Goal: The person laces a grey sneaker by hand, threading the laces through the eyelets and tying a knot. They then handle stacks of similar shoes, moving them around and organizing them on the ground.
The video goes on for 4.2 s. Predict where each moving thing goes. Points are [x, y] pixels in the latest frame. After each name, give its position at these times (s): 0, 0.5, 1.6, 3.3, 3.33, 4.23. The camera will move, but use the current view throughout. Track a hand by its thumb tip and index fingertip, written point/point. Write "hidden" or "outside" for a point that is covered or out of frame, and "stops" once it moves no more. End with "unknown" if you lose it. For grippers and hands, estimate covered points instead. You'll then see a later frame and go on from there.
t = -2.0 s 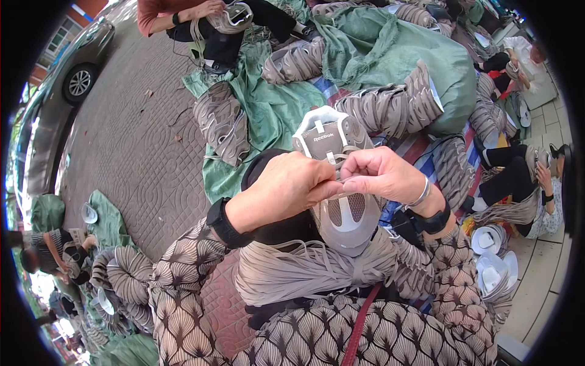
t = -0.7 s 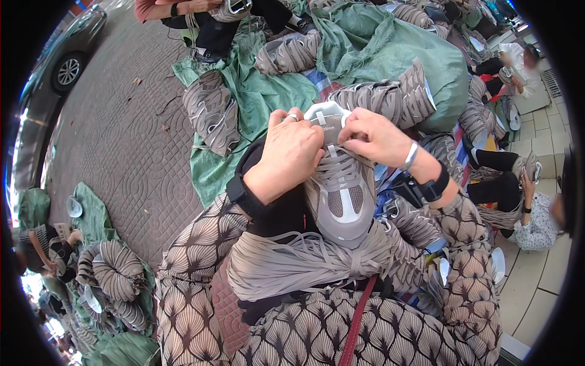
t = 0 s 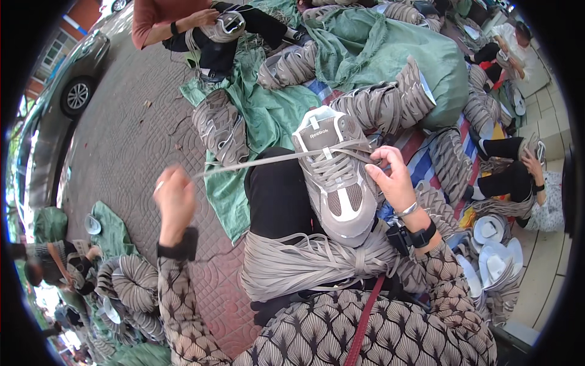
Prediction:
left hand: [187, 183]/[184, 183] [147, 243]/[149, 237] [278, 148]/[283, 153] [294, 168]/[298, 154] [295, 169]/[299, 157] [301, 38]/[304, 41]
right hand: [371, 167]/[375, 160] [420, 167]/[422, 163] [362, 138]/[364, 139] [357, 148]/[348, 133] [359, 151]/[351, 137] [292, 20]/[292, 34]

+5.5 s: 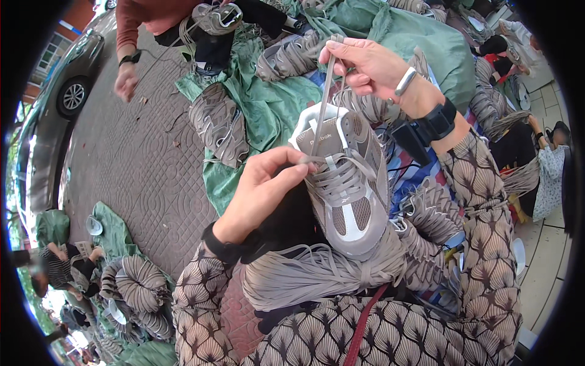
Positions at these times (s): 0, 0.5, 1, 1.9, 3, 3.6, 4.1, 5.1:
grey sneaker upper (nested bunch): [343, 183] [345, 180] [347, 182] [324, 185] [340, 183] [340, 181] [341, 183] [341, 189]
grey shoelace: [335, 172] [336, 168] [338, 170] [317, 177] [332, 169] [334, 167] [335, 169] [338, 180]
left hand: [302, 165]/[313, 163] [288, 180]/[290, 163] [318, 124]/[318, 136] [251, 33]/[278, 47] [236, 171]/[244, 158] [278, 163]/[276, 167] [302, 161]/[291, 168] [306, 174]/[298, 167]
right hand: [332, 44]/[325, 61] [337, 21]/[326, 30] outside/[336, 11] [327, 10]/[340, 26] [391, 123]/[386, 132] [358, 130]/[370, 133] [356, 136]/[366, 137] [367, 154]/[363, 143]

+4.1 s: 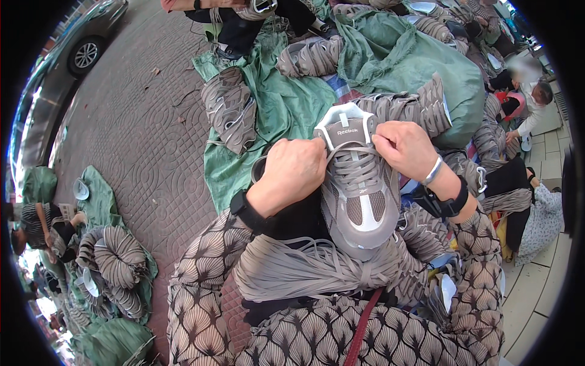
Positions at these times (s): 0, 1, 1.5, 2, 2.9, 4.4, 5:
grey shoelace: [354, 167] [355, 177] [358, 173] [342, 173] [359, 168] [353, 163] [346, 169]
left hand: [324, 153]/[311, 158] [327, 166]/[320, 158] [353, 104]/[353, 111] [322, 33]/[334, 39] [332, 123]/[334, 127] [247, 108]/[253, 114] [191, 117]/[197, 104]
right hand: [379, 139]/[387, 142] [386, 158]/[383, 148] [357, 56]/[358, 60] [342, 26]/[334, 33] [395, 135]/[376, 110] [386, 137]/[379, 136] [338, 146]/[331, 136]

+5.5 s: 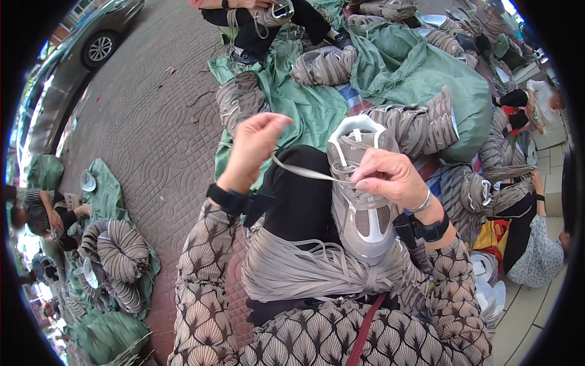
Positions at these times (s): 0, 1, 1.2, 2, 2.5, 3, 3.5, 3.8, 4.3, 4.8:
grey shoelace: [348, 181] [359, 184] [360, 181] [353, 186] [358, 184] [357, 180] [357, 178] [360, 177] stops
left hand: [283, 120]/[289, 123] [333, 155]/[332, 147] [333, 157]/[332, 148] [308, 97]/[300, 97] [331, 157]/[325, 154] [322, 170]/[321, 162] [320, 176]/[318, 168] [323, 167]/[323, 159] [325, 176]/[329, 165] [330, 176]/[328, 167]
right hand: [361, 187]/[357, 181] [369, 172]/[364, 170] [367, 157]/[362, 158] [350, 157]/[348, 160] [344, 156]/[344, 159] [352, 141]/[340, 137] [340, 145]/[338, 139] [355, 133]/[354, 127] [386, 149]/[373, 139] [392, 164]/[381, 157]

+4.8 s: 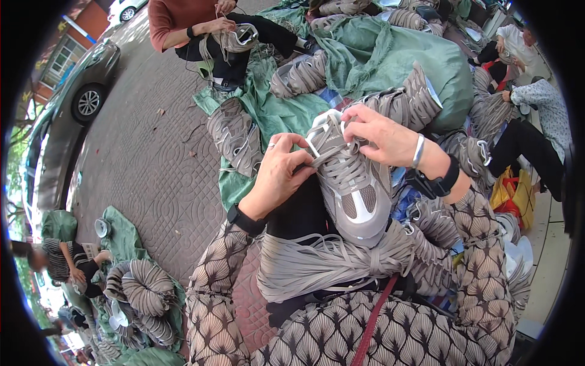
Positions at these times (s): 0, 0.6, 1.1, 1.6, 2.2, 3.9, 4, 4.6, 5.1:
grey sneaker upper (nested bunch): [349, 179] [348, 180] [349, 182] [351, 182] [352, 177] [432, 144] [444, 145] [502, 172] [499, 183]
left hand: [311, 171]/[307, 164] [314, 186]/[310, 180] [323, 185]/[316, 181] [322, 203]/[324, 175] [369, 237]/[377, 200] [415, 231]/[356, 67] [419, 234]/[385, 65] [405, 363]/[379, 315] outside/[351, 322]
right hand: [366, 145]/[353, 141] [358, 150]/[355, 142] [362, 164]/[358, 157] [387, 164]/[375, 148] [379, 195]/[381, 171] [477, 197]/[418, 135] [481, 193]/[427, 132] [503, 190]/[507, 171] [504, 202]/[506, 184]

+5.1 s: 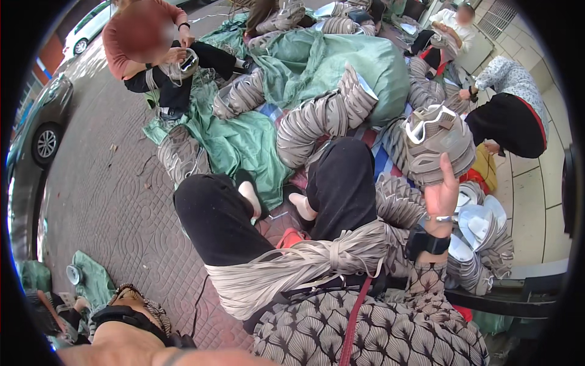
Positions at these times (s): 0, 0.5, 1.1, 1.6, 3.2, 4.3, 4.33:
grey sneaker upper (nested bunch): [437, 145] [447, 150] [489, 153] [435, 143] hidden hidden hidden
left hand: [287, 301]/[275, 250] [193, 291]/[216, 243] [208, 277]/[244, 241] [298, 104]/[311, 115] [307, 123]/[314, 113] [299, 132]/[297, 119] [300, 132]/[298, 119]
right hand: [446, 158]/[445, 144] [448, 162]/[455, 149] [481, 172]/[490, 160] [425, 168]/[428, 161] [361, 109]/[359, 103] [333, 135]/[332, 124] [333, 135]/[332, 124]

